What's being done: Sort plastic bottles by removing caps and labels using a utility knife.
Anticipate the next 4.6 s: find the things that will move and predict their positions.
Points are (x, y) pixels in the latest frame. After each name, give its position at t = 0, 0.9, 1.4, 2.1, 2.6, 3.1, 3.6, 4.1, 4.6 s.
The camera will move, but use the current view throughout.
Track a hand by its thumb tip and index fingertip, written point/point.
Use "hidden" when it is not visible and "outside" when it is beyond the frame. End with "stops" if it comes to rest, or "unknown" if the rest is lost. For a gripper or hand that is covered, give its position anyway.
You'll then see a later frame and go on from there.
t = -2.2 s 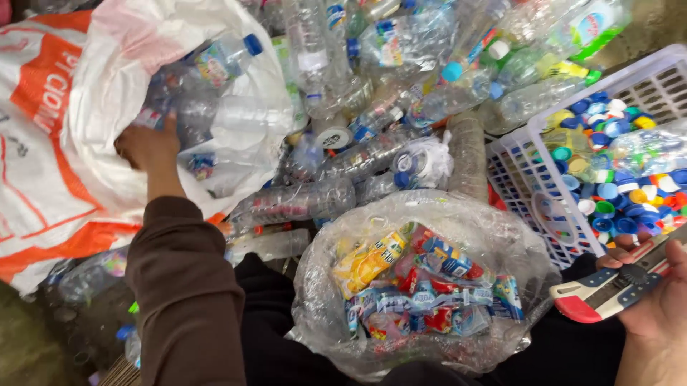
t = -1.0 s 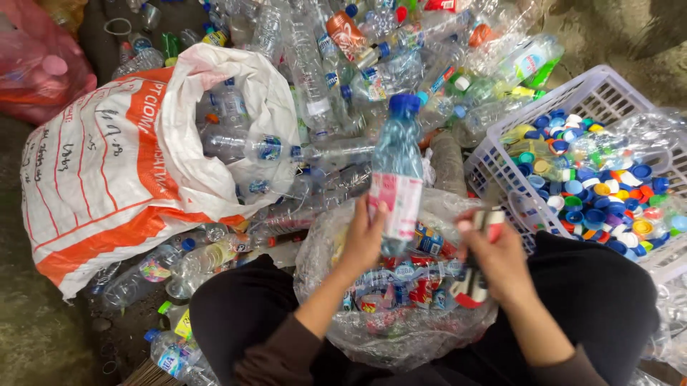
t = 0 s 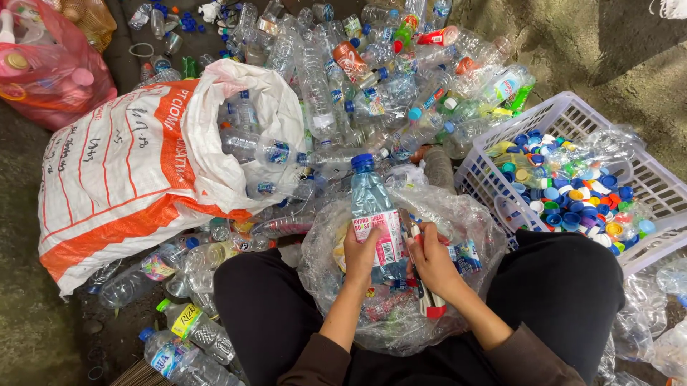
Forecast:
red and white utility knife: (425, 273) (421, 277) (413, 271) (409, 265) (416, 288) (404, 278) (403, 282) (410, 262) (424, 314)
blue-tinted plastic bottle: (377, 221) (377, 221) (383, 224) (381, 224) (377, 223) (370, 219) (357, 213) (382, 220) (365, 217)
pink and white bottle label: (380, 237) (380, 237) (386, 243) (383, 243) (380, 244) (374, 239) (364, 233) (383, 242) (368, 237)
dark blue bottle cap: (363, 162) (365, 157) (374, 164) (373, 166) (367, 169) (358, 164) (340, 159) (379, 164) (353, 161)
left hand: (381, 225)/(372, 225) (370, 224)/(374, 230) (376, 226)/(379, 234) (374, 229)/(373, 231) (372, 231)/(372, 236) (364, 225)/(365, 236) (351, 219)/(355, 228) (376, 226)/(374, 233) (360, 221)/(360, 230)
right hand: (411, 241)/(413, 236) (405, 253)/(408, 250) (402, 253)/(409, 248) (398, 260)/(408, 259) (399, 269)/(408, 269) (396, 278)/(405, 278) (396, 291)/(402, 290) (400, 260)/(409, 256) (401, 289)/(407, 285)

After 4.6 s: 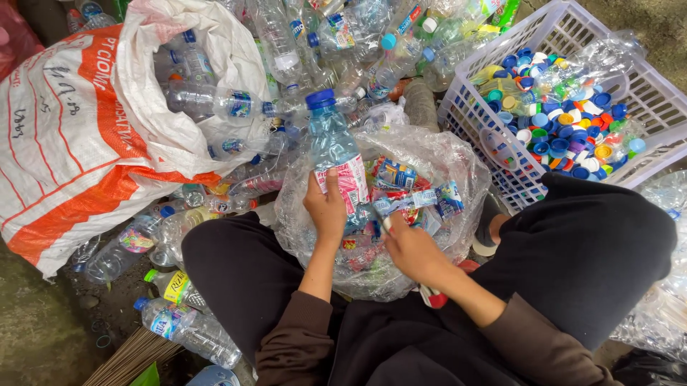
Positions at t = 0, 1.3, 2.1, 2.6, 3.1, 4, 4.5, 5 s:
red and white utility knife: (408, 257) (400, 201) (405, 201) (418, 207) (418, 206) (413, 191) (406, 203) (411, 196)
blue-tinted plastic bottle: (339, 163) (363, 164) (363, 167) (383, 174) (383, 171) (382, 158) (346, 157) (318, 148)
pink and white bottle label: (345, 184) (367, 188) (364, 190) (399, 192) (399, 187) (397, 187) (388, 196) (378, 212)
dark blue bottle cap: (320, 100) (349, 98) (357, 98) (388, 98) (387, 96) (386, 99) (333, 93) (276, 83)
left hand: (334, 169)/(335, 178) (343, 174)/(356, 179) (336, 174)/(351, 185) (349, 170)/(362, 179) (362, 174)/(372, 175) (387, 187)/(379, 178) (368, 172)/(340, 165) (343, 159)/(313, 150)
right hand: (383, 236)/(389, 230) (381, 203)/(397, 204) (383, 210)/(400, 197) (387, 203)/(407, 185) (387, 199)/(404, 171) (390, 201)/(403, 202) (386, 213)/(399, 215) (396, 213)/(409, 194)

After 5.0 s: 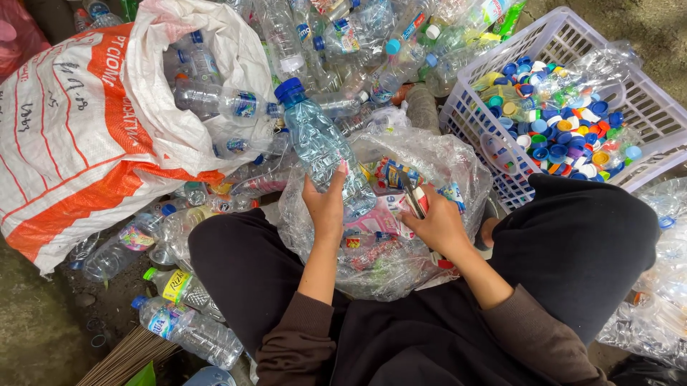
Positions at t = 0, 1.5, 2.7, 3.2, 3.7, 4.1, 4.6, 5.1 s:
red and white utility knife: (416, 203) (419, 197) (486, 195) (495, 194) (479, 191) (489, 188) (567, 157) (460, 201)
blue-tinted plastic bottle: (326, 153) (379, 164) (405, 181) (416, 191) (403, 209) (390, 233) (400, 222) (400, 193)
pink and white bottle label: (384, 217) (336, 202) stops
dark blue bottle cap: (289, 90) (373, 103) (453, 167) (466, 172) (449, 184) (454, 191) (539, 117) hidden
left hand: (351, 164)/(322, 156) (380, 187)/(370, 172) (380, 202)/(388, 180) (399, 204)/(400, 185) (380, 215)/(384, 207) (379, 226)/(387, 213) (389, 219)/(395, 201) (399, 199)/(393, 180)
right hand: (401, 219)/(414, 201) (397, 202)/(402, 199) (456, 164)/(464, 163) (469, 169)/(468, 163) (450, 192)/(449, 171) (465, 204)/(454, 178) (554, 136)/(568, 101) (432, 209)/(438, 208)

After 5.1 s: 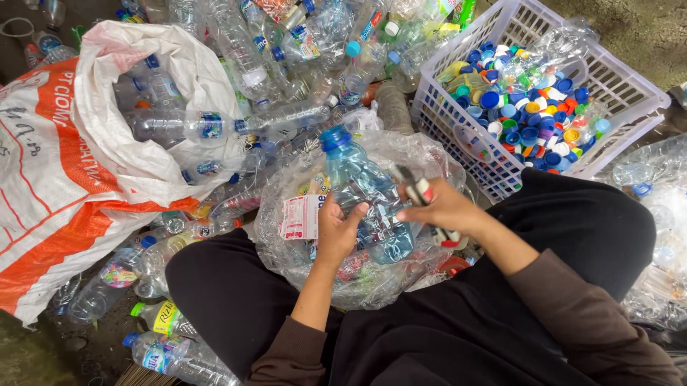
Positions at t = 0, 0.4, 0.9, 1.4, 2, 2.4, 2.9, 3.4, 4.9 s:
red and white utility knife: (425, 200) (419, 197) (595, 121) (568, 111) (547, 103) (541, 100) (612, 176) (628, 117) (387, 225)
blue-tinted plastic bottle: (367, 198) (372, 176) (562, 48) hidden hidden hidden hidden (632, 207) (632, 207)
crumpled clear plastic bottle: (556, 49) (556, 49) (556, 49) (556, 49) (549, 40) (531, 25) (577, 96) hidden hidden
large clear plastic bottle: (287, 119) (287, 119) (287, 119) (287, 119) (287, 119) (287, 119) (290, 114) (310, 77) (333, 186)
left hand: (367, 205)/(358, 187) (384, 216)/(368, 197) (354, 205)/(328, 191) (364, 218)/(341, 190) (326, 217)/(334, 209) (257, 142)/(248, 132) (262, 151)/(250, 126) (276, 122)/(261, 81) (343, 225)/(337, 213)
right hand: (399, 212)/(406, 210) (390, 205)/(410, 210) (523, 150)/(534, 116) unknown

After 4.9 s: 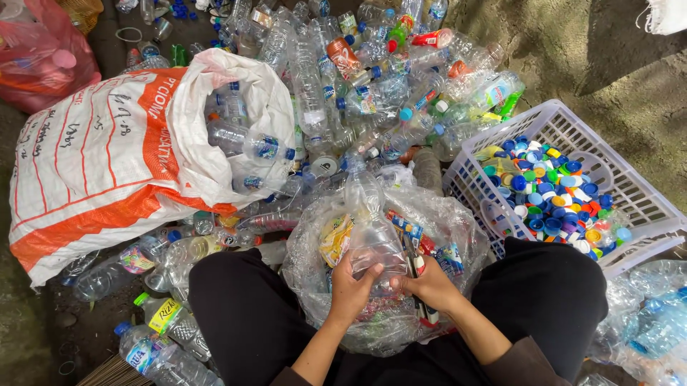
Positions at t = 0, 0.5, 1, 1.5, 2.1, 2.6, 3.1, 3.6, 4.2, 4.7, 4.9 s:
red and white utility knife: (420, 279) (423, 283) (432, 280) (428, 285) (418, 277) (417, 272) (417, 259) (425, 256) (416, 268) (429, 263) (426, 254)
large clear plastic bottle: (374, 231) (381, 235) (389, 248) (386, 257) (383, 276) (388, 291) (391, 288) (397, 298) (383, 284) (393, 257) (397, 255)
left hand: (379, 269)/(374, 256) (382, 267)/(373, 248) (388, 267)/(379, 244) (385, 267)/(376, 261) (384, 267)/(378, 266) (387, 264)/(384, 263) (400, 269)/(376, 244) (407, 281)/(393, 261) (371, 252)/(370, 252) (390, 260)/(386, 257) (396, 263)/(390, 262)
right hand: (389, 282)/(398, 276) (392, 269)/(403, 278) (402, 269)/(411, 268) (407, 267)/(407, 265) (389, 285)/(403, 286) (396, 288)/(406, 287) (393, 275)/(398, 266) (401, 270)/(403, 253) (391, 283)/(404, 281) (398, 270)/(410, 273) (400, 260)/(408, 265)

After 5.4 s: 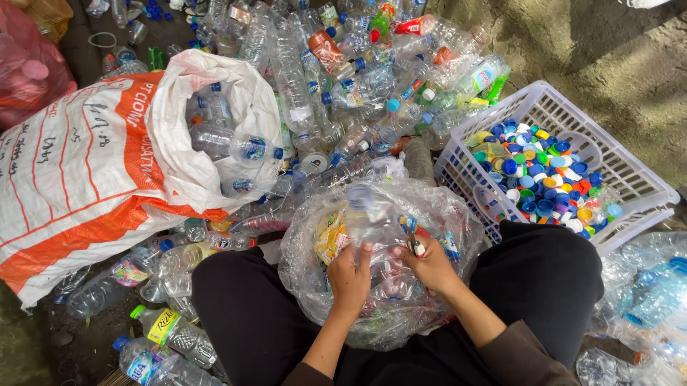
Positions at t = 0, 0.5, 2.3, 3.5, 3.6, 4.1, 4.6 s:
red and white utility knife: (415, 244) (415, 254) (452, 257) (604, 206) (555, 216) (514, 201) (502, 203)
large clear plastic bottle: (381, 249) (361, 243) (407, 185) hidden hidden hidden hidden
left hand: (367, 241)/(364, 263) (351, 239)/(354, 264) (374, 247)/(374, 239) (367, 249)/(368, 241) (349, 243)/(351, 233) (247, 188)/(242, 193) (274, 187)/(260, 193)
right hand: (395, 253)/(404, 259) (399, 263)/(405, 269) (439, 226)/(449, 218) (615, 190)/(613, 187) (589, 176)/(582, 172) (521, 161)/(511, 162) (513, 161)/(497, 167)

